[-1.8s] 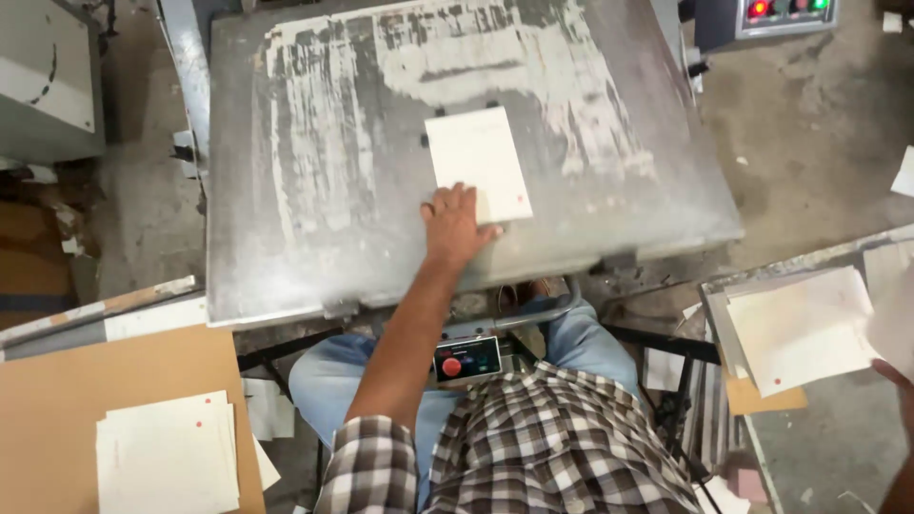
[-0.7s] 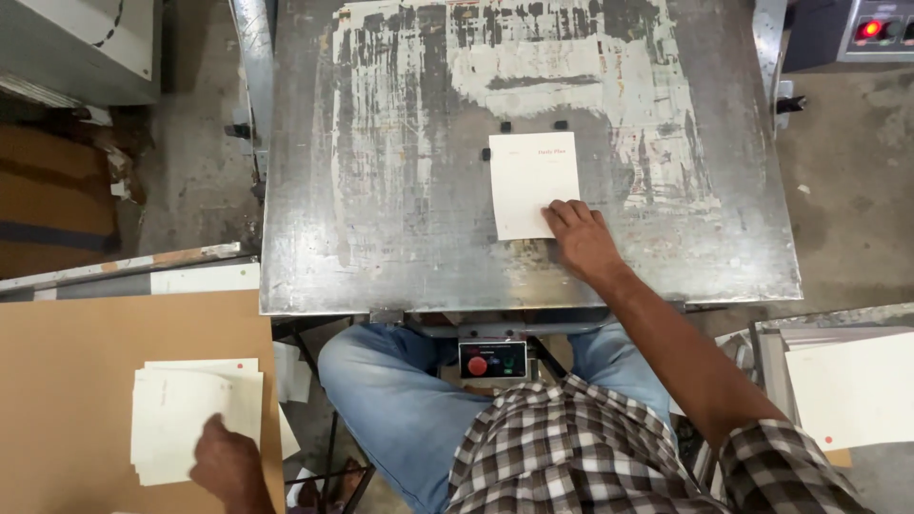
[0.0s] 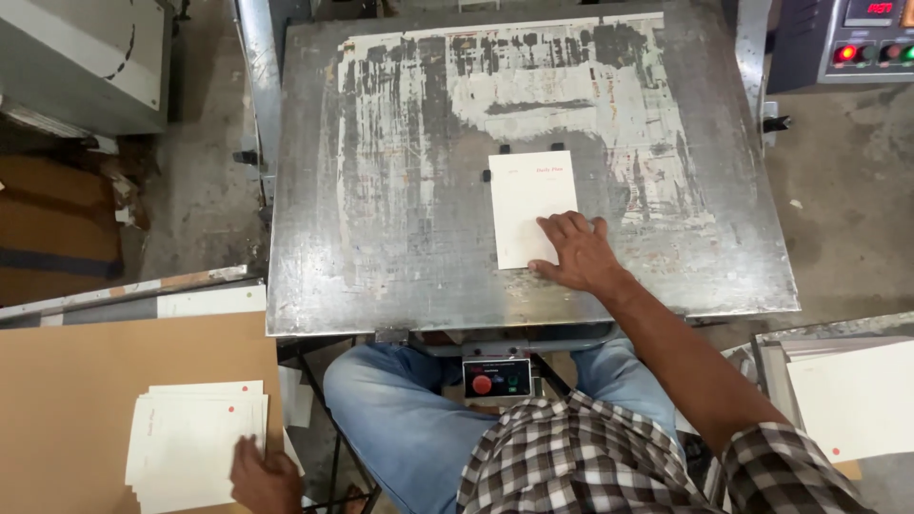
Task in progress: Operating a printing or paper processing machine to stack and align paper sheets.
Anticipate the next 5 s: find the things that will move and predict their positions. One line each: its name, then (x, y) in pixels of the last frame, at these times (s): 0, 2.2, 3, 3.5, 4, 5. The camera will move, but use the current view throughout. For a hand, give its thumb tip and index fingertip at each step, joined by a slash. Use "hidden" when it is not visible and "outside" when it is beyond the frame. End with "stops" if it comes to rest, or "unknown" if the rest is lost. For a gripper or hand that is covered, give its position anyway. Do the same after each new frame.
white printed card: (534, 208) hidden (572, 205) (438, 241) (232, 384) (202, 439)
white printed card: (857, 404) (891, 415) (906, 402) hidden hidden (577, 287)
right hand: (534, 266)/(546, 222) (804, 438)/(829, 413) (832, 425)/(853, 405) unknown

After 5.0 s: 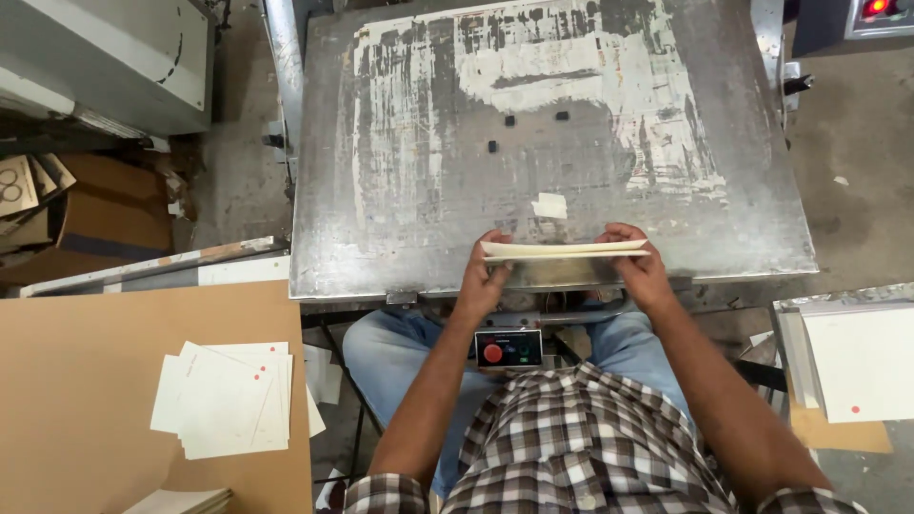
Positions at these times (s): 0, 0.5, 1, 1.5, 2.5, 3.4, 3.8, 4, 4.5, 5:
white printed card: (564, 250) (564, 237) (565, 233) (553, 243) (546, 185) (544, 179) (547, 142) (573, 36) hidden hidden
white printed card: (864, 366) (864, 366) (864, 366) (864, 366) (864, 366) (864, 366) (864, 366) (864, 366) (864, 366) (904, 377)
left hand: (510, 262)/(502, 234) (501, 257)/(500, 239) (500, 260)/(493, 244) (494, 266)/(497, 257) (528, 371)/(529, 363) (523, 381)/(524, 375) (530, 375)/(531, 367) (518, 355)/(525, 347) (506, 355)/(510, 333) (488, 354)/(492, 330)
right hand: (612, 254)/(609, 229) (606, 251)/(606, 236) (603, 251)/(612, 245) (607, 264)/(603, 245) (575, 229)/(566, 203) (557, 236)/(560, 199) (548, 170)/(571, 130) (573, 119)/(595, 79) (791, 374)/(854, 355) (826, 403)/(853, 381)

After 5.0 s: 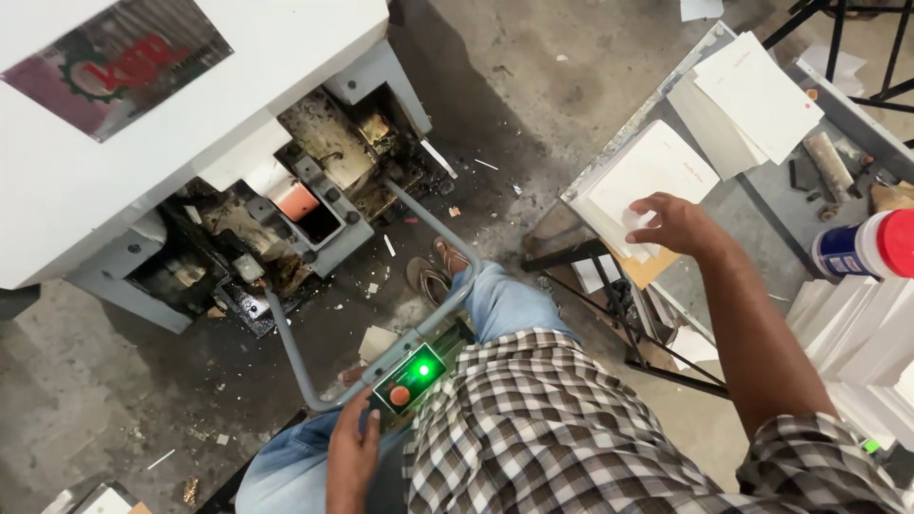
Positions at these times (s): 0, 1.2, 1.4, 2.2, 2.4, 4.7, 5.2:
white printed card: hidden (277, 243) (237, 296) outside outside hidden outside
white printed card: (653, 186) (595, 111) (369, 174) (295, 235) (296, 237) hidden (199, 120)
white printed card: hidden (601, 220) (601, 220) (601, 220) (601, 220) (654, 191) (668, 190)
left hand: (375, 411)/(365, 386) (339, 276)/(335, 258) (291, 314)/(287, 289) outside outside unknown
right hand: (628, 239)/(634, 209) (616, 152)/(613, 152) (437, 223)/(410, 202) (370, 262)/(334, 247) (372, 260)/(335, 247) (636, 251)/(640, 211) (664, 237)/(656, 219)

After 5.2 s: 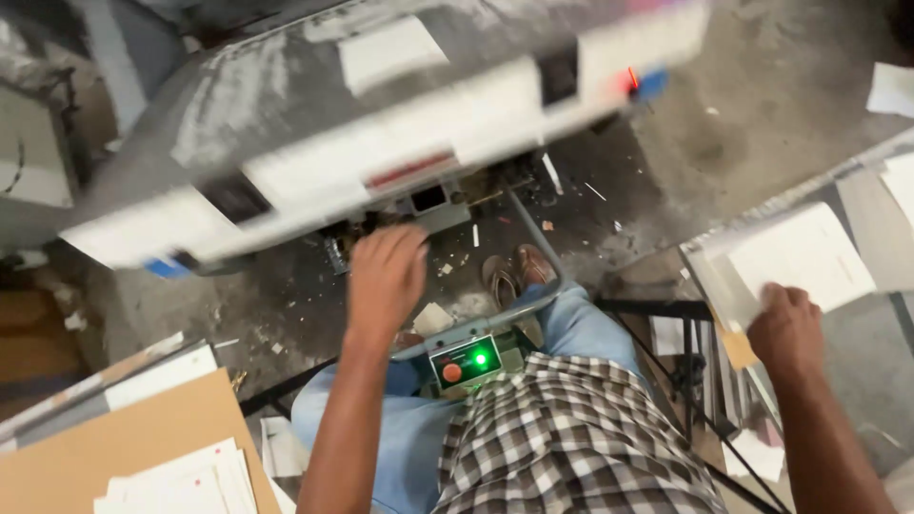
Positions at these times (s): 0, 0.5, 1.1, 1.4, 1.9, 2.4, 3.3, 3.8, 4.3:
white printed card: (391, 54) (417, 181) (152, 307) outside outside outside stops
white printed card: (800, 264) (840, 210) (443, 200) (412, 190) (413, 197) (424, 183) hidden hidden hidden
left hand: (419, 254)/(419, 237) (444, 235)/(444, 218) (178, 368)/(184, 360) outside outside (343, 478)/(328, 466) unknown
right hand: (770, 312)/(768, 290) (839, 236)/(831, 234) (501, 240)/(473, 214) (476, 227)/(450, 207) (476, 239)/(456, 211) (454, 199)/(458, 153) (528, 245)/(532, 222) (720, 308)/(755, 281) (733, 311)/(749, 283)

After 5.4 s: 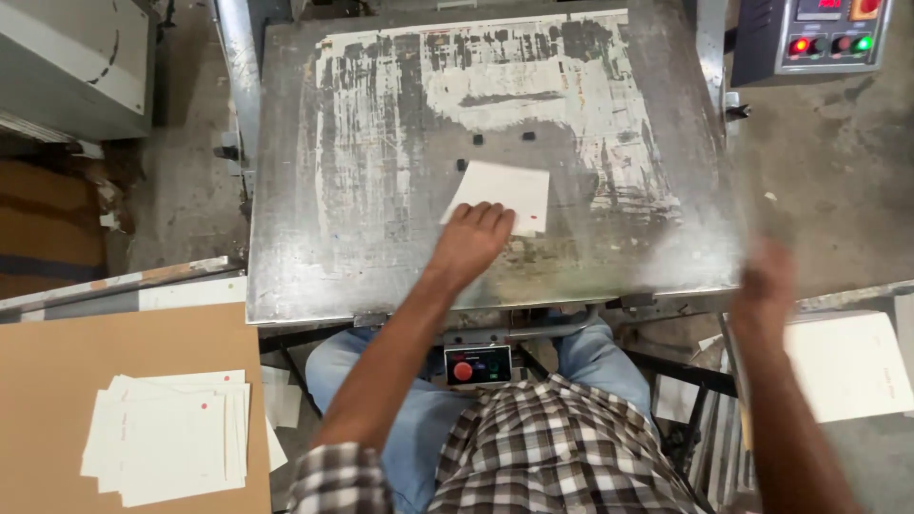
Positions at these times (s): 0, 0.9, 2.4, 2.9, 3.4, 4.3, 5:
white printed card: (498, 198) (170, 449) hidden hidden hidden (192, 432) (192, 432)
white printed card: (695, 254) (510, 192) hidden hidden hidden (520, 191) (152, 333)
white printed card: (845, 367) (845, 367) (845, 367) (845, 367) (842, 375) (911, 320) (524, 200)
left hand: (491, 232)/(502, 214) (231, 447)/(223, 443) unknown
right hand: (755, 260)/(746, 255) (547, 246)/(527, 217) (633, 260)/(646, 237) (767, 398)/(814, 376) (777, 408)/(798, 380) outside (552, 253)/(532, 226)

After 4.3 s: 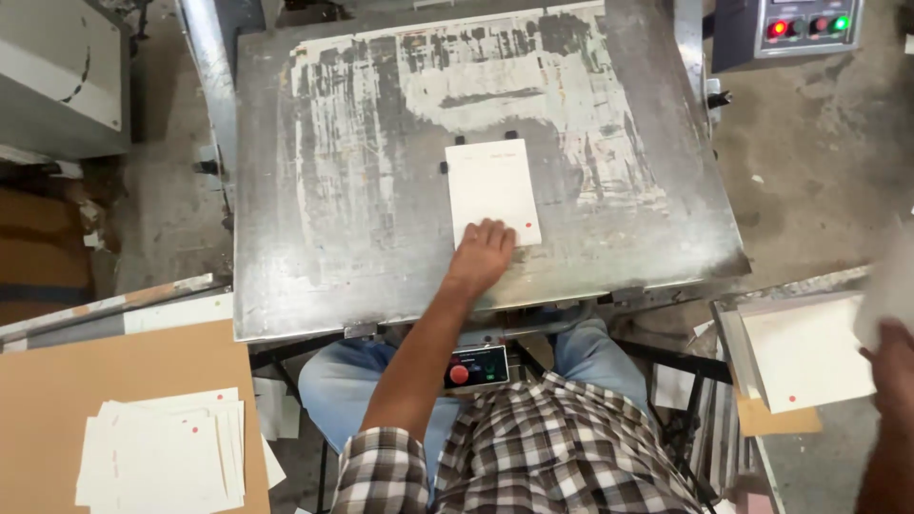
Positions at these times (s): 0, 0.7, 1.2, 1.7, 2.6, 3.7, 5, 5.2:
white printed card: (493, 193) (103, 350) (135, 486) (149, 484) stops
white printed card: (888, 293) (500, 201) (489, 199) (492, 200) hidden hidden (407, 269) (125, 359)
white printed card: (810, 351) (810, 351) (810, 351) (810, 351) (810, 351) (821, 355) (523, 221) (492, 212)
left hand: (498, 248)/(502, 229) (109, 402)/(120, 398) (231, 468)/(226, 465) (271, 450)/(248, 441) (297, 383)/(286, 373) (334, 359)/(334, 350) (394, 300)/(405, 278) (149, 417)/(159, 388)
right hand: (896, 322)/(901, 316) (532, 252)/(509, 226) (520, 251)/(501, 224) (489, 245)/(499, 206) (559, 220)/(569, 193) (762, 394)/(782, 363) (549, 259)/(540, 236) (527, 262)/(507, 236)

